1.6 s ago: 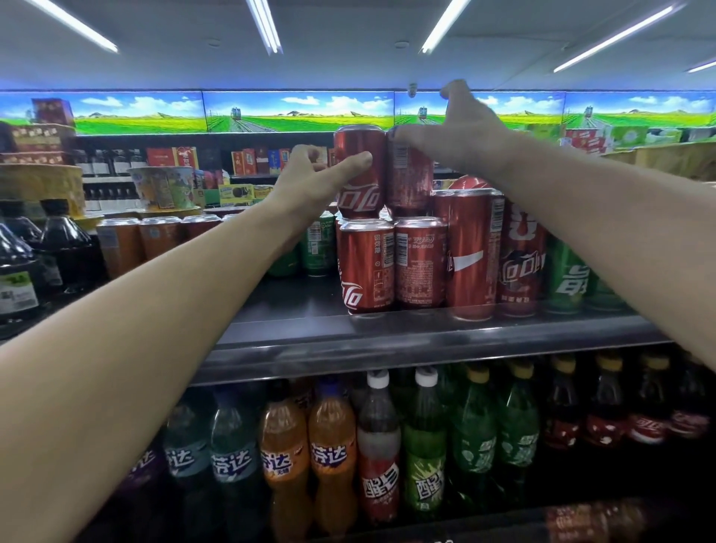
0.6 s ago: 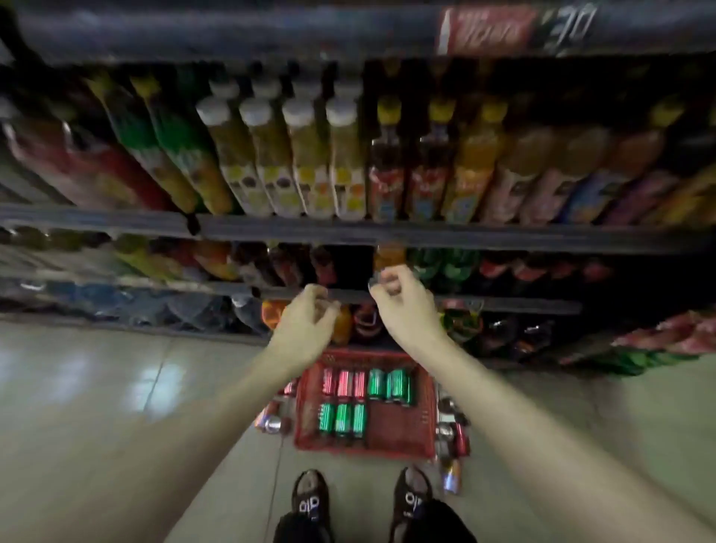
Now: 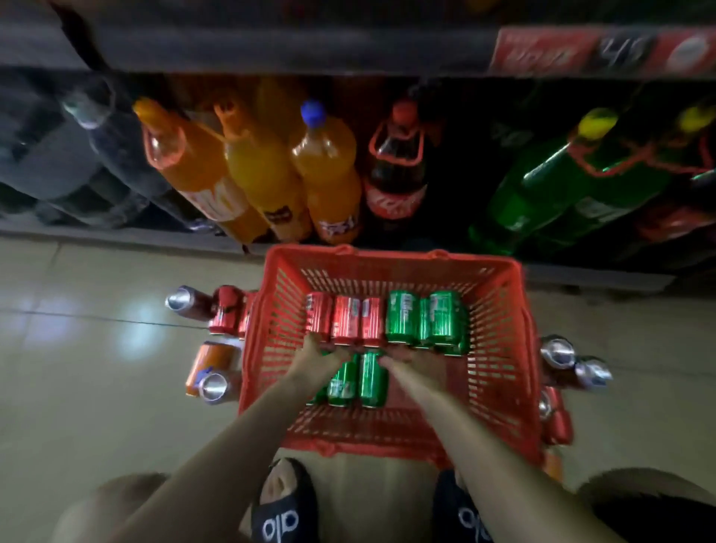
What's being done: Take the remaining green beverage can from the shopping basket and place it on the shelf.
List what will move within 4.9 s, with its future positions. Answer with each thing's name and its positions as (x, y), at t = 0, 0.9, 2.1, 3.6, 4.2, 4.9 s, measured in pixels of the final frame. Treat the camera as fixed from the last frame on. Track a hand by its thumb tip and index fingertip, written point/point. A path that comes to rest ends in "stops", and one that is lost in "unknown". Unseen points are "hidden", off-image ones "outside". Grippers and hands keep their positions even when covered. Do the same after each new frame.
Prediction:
bunch of three green soda cans: (345, 380) (360, 375) (362, 373) hidden hidden hidden
left hand: (354, 358)/(333, 340) (356, 380)/(311, 358) (364, 377)/(359, 356) unknown
right hand: (381, 360)/(383, 365) (371, 375)/(380, 370) (376, 371)/(363, 367) unknown

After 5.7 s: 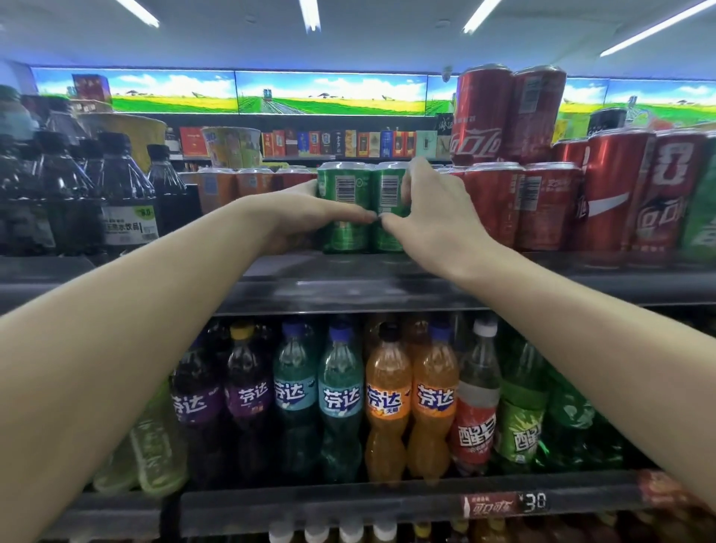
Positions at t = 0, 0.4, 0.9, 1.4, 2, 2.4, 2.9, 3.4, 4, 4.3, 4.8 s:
bunch of three green soda cans: (367, 207) (392, 207) (393, 204) (386, 204) (384, 203) (379, 203) (373, 204) (383, 208) (386, 207) (385, 206) (394, 204)
left hand: (377, 228)/(369, 206) (416, 207)/(366, 198) (391, 208)/(349, 180) (381, 207)/(334, 174) (364, 199)/(313, 165) (365, 206)/(315, 173) (369, 212)/(320, 175) (372, 216)/(352, 194) (380, 221)/(351, 194) (374, 223)/(346, 193) (403, 214)/(386, 205)
right hand: (387, 212)/(408, 187) (423, 226)/(424, 210) (407, 213)/(408, 210) (408, 220)/(408, 201) (410, 224)/(414, 206) (412, 212)/(435, 150) (394, 203)/(396, 165) (391, 179)/(402, 181) (420, 216)/(417, 163) (423, 218)/(417, 160) (429, 224)/(427, 180)

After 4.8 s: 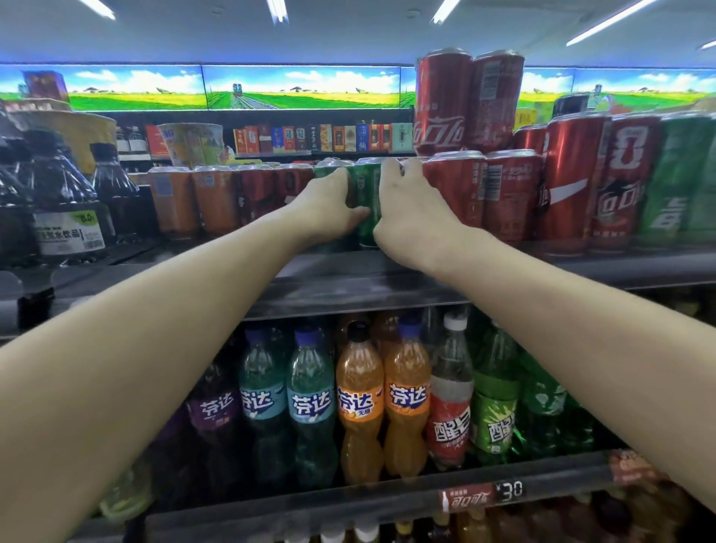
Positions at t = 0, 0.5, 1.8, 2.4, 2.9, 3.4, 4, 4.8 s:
bunch of three green soda cans: (357, 198) (372, 188) stops
left hand: (367, 209)/(349, 200) (379, 216)/(361, 214) outside outside outside outside outside outside
right hand: (392, 218)/(388, 172) (396, 228)/(388, 217) outside outside outside outside outside outside

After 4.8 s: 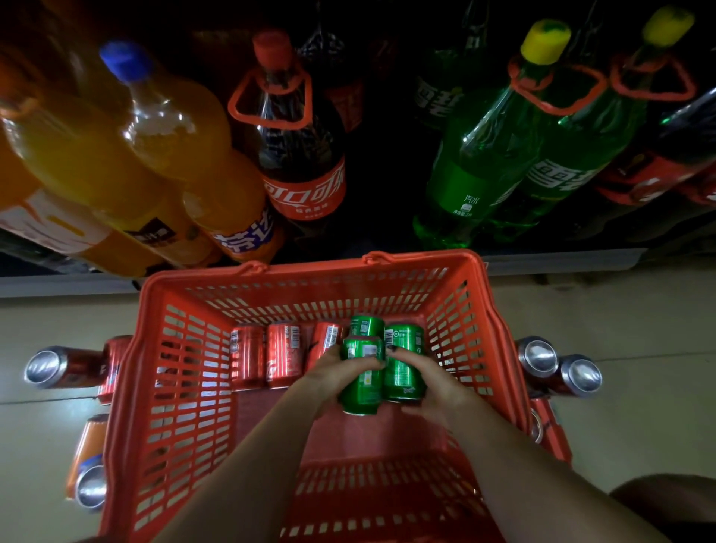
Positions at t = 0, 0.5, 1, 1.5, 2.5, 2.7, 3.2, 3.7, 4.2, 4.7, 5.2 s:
bunch of three green soda cans: (381, 371) (377, 370) (376, 397) (392, 398) hidden hidden hidden hidden hidden hidden hidden
left hand: (384, 370)/(372, 353) (382, 356)/(369, 347) (376, 381)/(372, 372) (388, 378)/(381, 364) unknown
right hand: (382, 357)/(386, 354) (378, 358)/(380, 352) (374, 375)/(377, 369) (388, 377)/(381, 369) unknown

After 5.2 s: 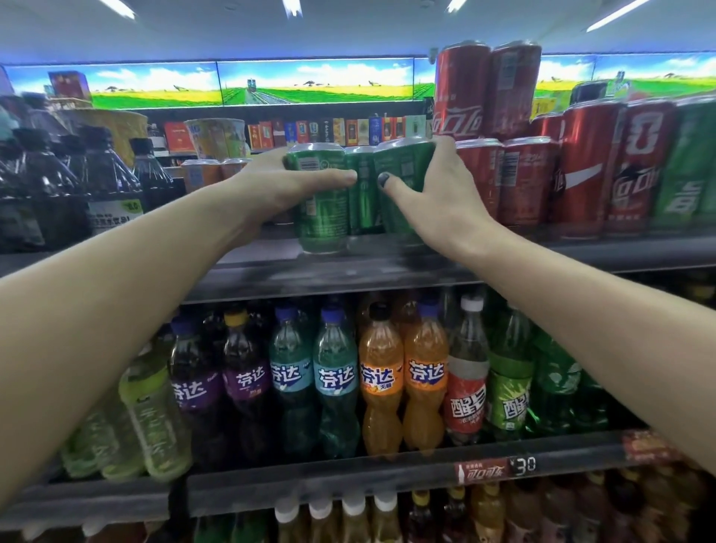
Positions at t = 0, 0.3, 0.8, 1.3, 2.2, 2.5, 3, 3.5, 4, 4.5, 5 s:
bunch of three green soda cans: (360, 194) (374, 194) (389, 193) (392, 188) (393, 187) (403, 191) stops
left hand: (361, 180)/(346, 180) (345, 206)/(332, 195) (371, 203)/(361, 188) (388, 199)/(348, 173) (393, 193)/(340, 194) (371, 211)/(338, 188) outside outside outside outside outside
right hand: (383, 173)/(425, 142) (397, 200)/(446, 122) (421, 205)/(434, 139) (414, 205)/(438, 138) (424, 205)/(443, 130) (441, 241)/(451, 197) outside/(438, 542) outside outside outside outside

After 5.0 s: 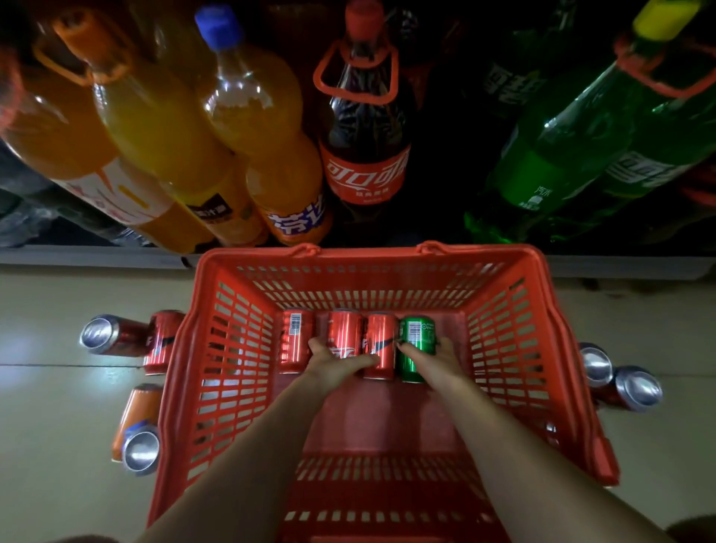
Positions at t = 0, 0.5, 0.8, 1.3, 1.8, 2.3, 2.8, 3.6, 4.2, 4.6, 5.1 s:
green soda can: (416, 348) (416, 348) (417, 351) (407, 357) (391, 356) hidden hidden hidden hidden hidden hidden
red Coca-Cola can: (345, 339) (347, 341) (347, 346) (346, 346) (334, 350) hidden hidden hidden hidden hidden hidden
left hand: (382, 360)/(319, 344) (377, 359)/(325, 350) (365, 362)/(313, 351) (358, 353)/(351, 357) (348, 354)/(340, 339) unknown
right hand: (400, 346)/(425, 341) (393, 347)/(423, 341) (395, 353)/(418, 347) (385, 354)/(401, 351) (375, 355)/(384, 348) unknown

